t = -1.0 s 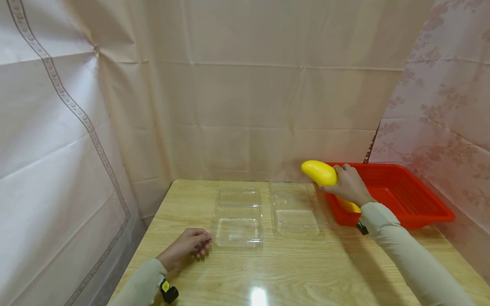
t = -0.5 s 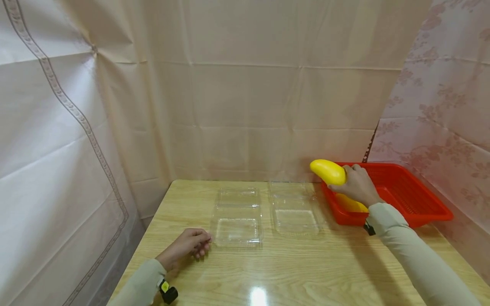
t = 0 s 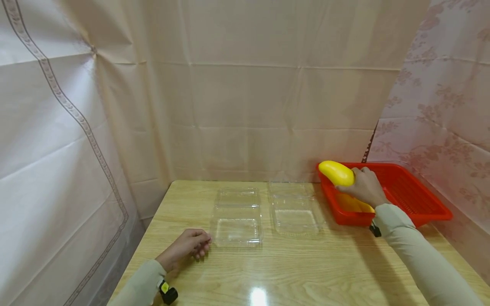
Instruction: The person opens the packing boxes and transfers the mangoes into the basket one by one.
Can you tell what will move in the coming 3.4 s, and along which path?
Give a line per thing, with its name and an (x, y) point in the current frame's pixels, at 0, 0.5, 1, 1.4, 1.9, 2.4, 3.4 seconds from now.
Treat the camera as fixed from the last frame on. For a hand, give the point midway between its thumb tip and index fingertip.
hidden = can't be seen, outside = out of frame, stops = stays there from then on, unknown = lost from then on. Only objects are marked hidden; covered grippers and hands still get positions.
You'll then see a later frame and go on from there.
yellow mango: (337, 173) (344, 175) (356, 178) (367, 181) (379, 186) (384, 190) (383, 196)
right hand: (343, 183) (352, 185) (363, 188) (375, 193) (387, 200) (392, 204) (392, 207)

